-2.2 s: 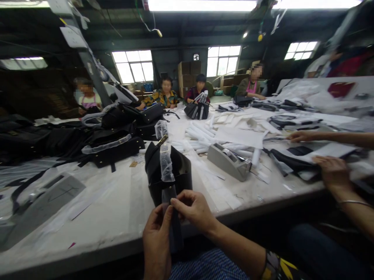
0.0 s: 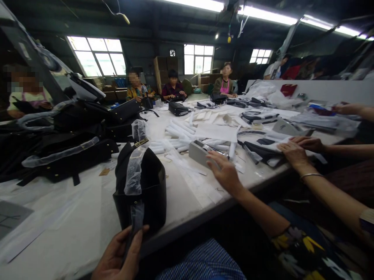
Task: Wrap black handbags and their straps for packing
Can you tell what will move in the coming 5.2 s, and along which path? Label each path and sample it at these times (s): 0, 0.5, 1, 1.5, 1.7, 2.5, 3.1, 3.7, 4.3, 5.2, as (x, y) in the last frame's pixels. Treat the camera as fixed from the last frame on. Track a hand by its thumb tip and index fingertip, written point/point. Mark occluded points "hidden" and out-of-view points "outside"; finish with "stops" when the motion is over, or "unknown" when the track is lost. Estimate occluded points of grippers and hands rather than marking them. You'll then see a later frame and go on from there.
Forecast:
black handbag with wrapped handle: (140, 185) (139, 187) (138, 188) (134, 188) (132, 189) (130, 190) (130, 187) (134, 189) (134, 162) (143, 175)
translucent plastic strap sleeve: (136, 220) (135, 222) (134, 223) (134, 229) (131, 235) (134, 235) (136, 233) (140, 222) (171, 180) hidden
right hand: (207, 163)/(204, 158) (222, 143)/(221, 149) (229, 161)/(230, 164) (148, 230)/(150, 237) (125, 229)/(136, 240) (135, 231)/(134, 240) (133, 241)/(129, 244) (147, 177)/(147, 176) (50, 66)/(76, 80) (162, 206)/(151, 186)

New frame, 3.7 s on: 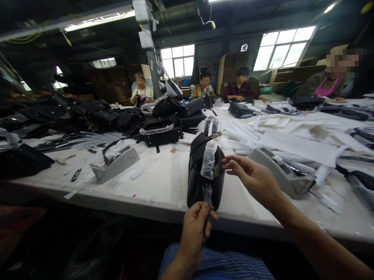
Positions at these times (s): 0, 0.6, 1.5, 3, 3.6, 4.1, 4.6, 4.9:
black handbag with wrapped handle: (206, 170) (222, 149) (210, 163) (220, 164) (221, 162) stops
translucent plastic strap sleeve: (207, 196) (263, 172) hidden hidden hidden hidden hidden hidden
translucent plastic strap sleeve: hidden hidden hidden (208, 223) (198, 237) (196, 234) stops
left hand: (208, 202)/(213, 211) (174, 176)/(175, 172) (199, 174)/(184, 159) (214, 213)/(212, 206) (207, 219)/(202, 223) (203, 220)/(200, 222) (201, 218)/(199, 220) (203, 217)/(201, 219)
right hand: (224, 164)/(219, 164) (201, 79)/(208, 86) (227, 193)/(225, 172) (212, 208)/(211, 212) (211, 192)/(209, 193) (211, 192)/(210, 196) stops

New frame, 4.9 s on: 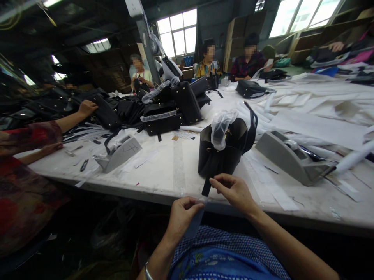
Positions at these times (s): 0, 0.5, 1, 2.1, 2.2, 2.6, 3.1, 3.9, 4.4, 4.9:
translucent plastic strap sleeve: (196, 217) (195, 217) (198, 217) (208, 173) (208, 173) (211, 164) (205, 178) (209, 167) stops
left hand: (204, 204)/(202, 205) (203, 203)/(201, 199) (206, 202)/(204, 197) (209, 167)/(210, 166) (209, 167)/(210, 166) (209, 173)/(214, 164) (200, 170)/(202, 166) (213, 173)/(206, 169) stops
right hand: (211, 180)/(211, 184) (212, 180)/(213, 185) (210, 180)/(211, 187) (211, 160)/(211, 167) (211, 159)/(212, 167) (216, 152)/(214, 167) (212, 158)/(211, 169) (313, 148)/(312, 156) (351, 162)/(342, 165) (315, 178)/(310, 179)

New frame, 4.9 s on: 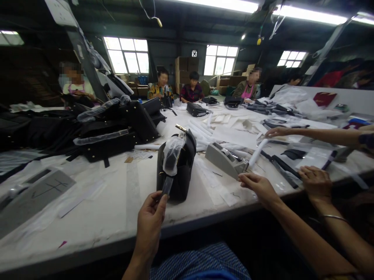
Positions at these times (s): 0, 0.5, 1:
translucent plastic strap sleeve: (167, 187) (163, 197) (164, 199)
right hand: (239, 175)/(238, 176) (162, 185)/(167, 193) (166, 190)/(173, 198)

